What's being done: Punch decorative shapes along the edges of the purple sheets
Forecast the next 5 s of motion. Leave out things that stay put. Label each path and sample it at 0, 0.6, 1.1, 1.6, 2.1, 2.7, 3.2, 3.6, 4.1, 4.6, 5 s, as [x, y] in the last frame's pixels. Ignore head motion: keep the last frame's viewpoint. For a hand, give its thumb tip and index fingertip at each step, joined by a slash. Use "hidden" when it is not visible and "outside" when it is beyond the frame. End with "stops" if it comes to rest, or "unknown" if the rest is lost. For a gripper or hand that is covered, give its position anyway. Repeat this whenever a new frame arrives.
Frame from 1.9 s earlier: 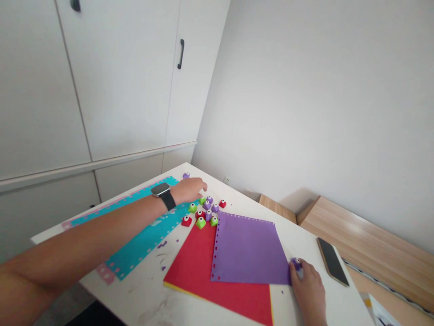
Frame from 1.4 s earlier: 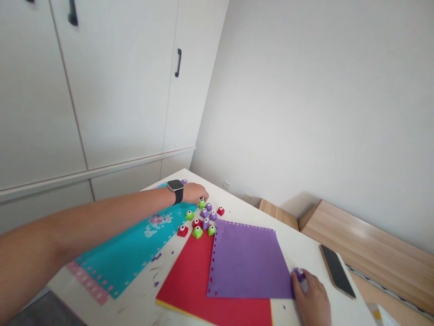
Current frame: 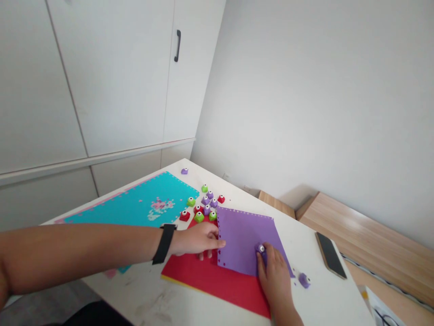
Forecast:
purple paper sheet: [250, 239] [254, 234] [249, 227] [248, 227] [246, 226] [246, 225] [244, 224] [240, 224] stops
purple craft punch: [260, 249] [240, 261] [243, 257] [242, 257] [242, 257] [243, 257] [241, 257] [244, 253] [241, 251] [240, 252] [239, 256]
left hand: [228, 247]/[220, 244] [235, 238]/[230, 241] [236, 243]/[231, 240] [235, 245]/[232, 242] [236, 244]/[233, 241] [237, 244]/[233, 242] [237, 243]/[234, 239] [239, 250]/[238, 252] [237, 250]/[236, 252] stops
right hand: [260, 253]/[262, 246] [233, 264]/[237, 268] [238, 259]/[242, 262] [237, 260]/[241, 262] [237, 261]/[242, 261] [236, 261]/[242, 261] [235, 263]/[241, 260] [238, 260]/[245, 257] [245, 253]/[247, 253] [245, 253]/[242, 254] [240, 258]/[239, 258]

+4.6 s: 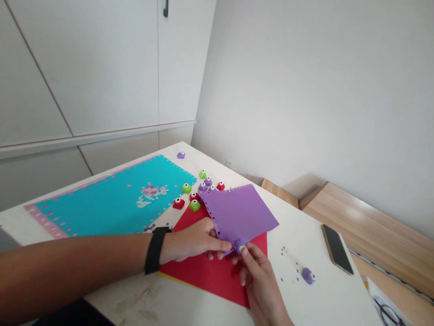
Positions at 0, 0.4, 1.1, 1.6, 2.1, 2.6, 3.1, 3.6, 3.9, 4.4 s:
purple paper sheet: [239, 213] [239, 214] [239, 214] [238, 214] [238, 214] [239, 214] [240, 214] [245, 242] [238, 246] [241, 244]
purple craft punch: [238, 246] [236, 251] [238, 249] [238, 247] [239, 247] [239, 247] [255, 257] [251, 189] [224, 186] [216, 194]
left hand: [234, 247]/[232, 248] [234, 248]/[232, 250] [232, 250]/[231, 251] [233, 248]/[230, 249] [233, 249]/[230, 248] [232, 243]/[230, 247] [232, 240]/[227, 244] [221, 270]/[213, 273] [215, 272]/[207, 276] [219, 268]/[211, 266]
right hand: [243, 248]/[240, 248] [238, 255]/[236, 252] [240, 252]/[235, 250] [240, 248]/[235, 251] [240, 248]/[236, 254] [244, 250]/[242, 241] [264, 250]/[250, 247] [252, 185]/[249, 190] [224, 183]/[223, 188] [228, 191]/[229, 188]

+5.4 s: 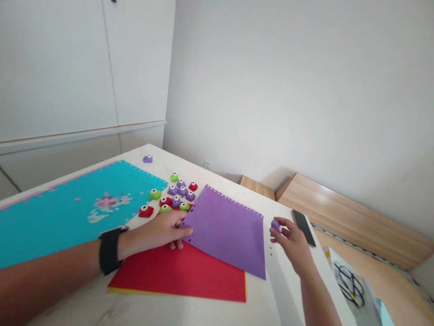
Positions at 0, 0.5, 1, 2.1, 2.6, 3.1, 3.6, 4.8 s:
purple paper sheet: [227, 230] [220, 206] [213, 210] [210, 212] [208, 209] [210, 212] [211, 212] [212, 215]
purple craft punch: [275, 225] [225, 229] [202, 244] [200, 240] [201, 239] [202, 239] [202, 240] [204, 237]
left hand: [196, 230]/[189, 228] [198, 223]/[194, 224] [199, 224]/[199, 218] [201, 232]/[199, 232] [201, 234]/[200, 231] [201, 235]/[200, 239] [201, 234]/[200, 239] [200, 238]/[200, 244]
right hand: [271, 229]/[273, 222] [228, 234]/[229, 221] [207, 251]/[206, 240] [203, 245]/[205, 242] [202, 245]/[203, 243] [205, 244]/[206, 245] [205, 245]/[206, 244] [209, 242]/[207, 251]

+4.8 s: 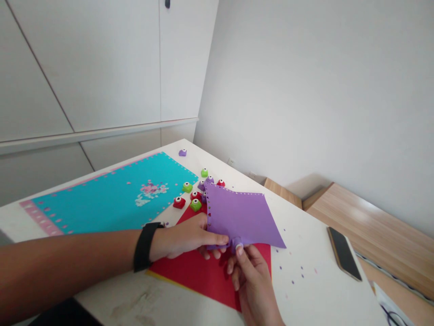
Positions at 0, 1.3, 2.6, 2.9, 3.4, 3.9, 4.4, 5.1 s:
left hand: [230, 241]/[228, 246] [229, 237]/[230, 247] [231, 234]/[230, 242] [229, 232]/[233, 227] [229, 231]/[230, 229] [230, 236]/[232, 226] [230, 238]/[233, 223] [229, 233]/[231, 232]
right hand: [238, 246]/[234, 255] [237, 248]/[233, 243] [240, 245]/[238, 237] [237, 247]/[235, 238] [236, 247]/[233, 238] [237, 247]/[233, 243] [238, 247]/[234, 250] [236, 249]/[233, 241]

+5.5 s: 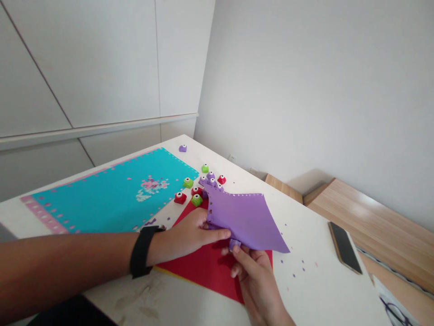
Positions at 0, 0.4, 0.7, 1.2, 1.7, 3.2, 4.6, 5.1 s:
purple craft punch: [235, 244] [234, 245] [236, 242] [239, 242] [237, 241] [236, 240] [233, 243] [245, 251]
left hand: [232, 235]/[235, 235] [233, 239]/[232, 241] [232, 237]/[234, 238] [233, 241]/[235, 236] [232, 236]/[235, 234] [231, 232]/[235, 229] [232, 224]/[232, 223] [231, 219]/[231, 223]
right hand: [234, 246]/[233, 236] [233, 248]/[231, 242] [233, 250]/[232, 238] [237, 246]/[231, 252] [237, 245]/[231, 241] [236, 244]/[231, 235] [233, 249]/[231, 238] [251, 239]/[233, 245]

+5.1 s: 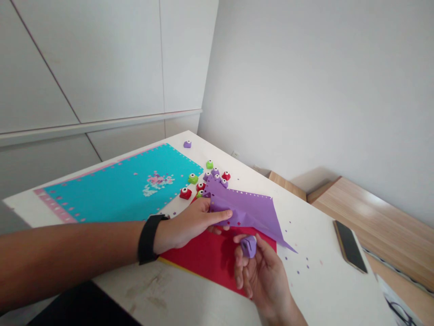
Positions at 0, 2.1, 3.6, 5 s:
purple paper sheet: [249, 212] [245, 256] stops
bunch of colorful craft punches: [203, 186] [203, 186] [208, 183] [304, 215]
right hand: [255, 234]/[237, 240] [214, 205]/[220, 188] [209, 192]/[210, 179] [301, 211]/[305, 210]

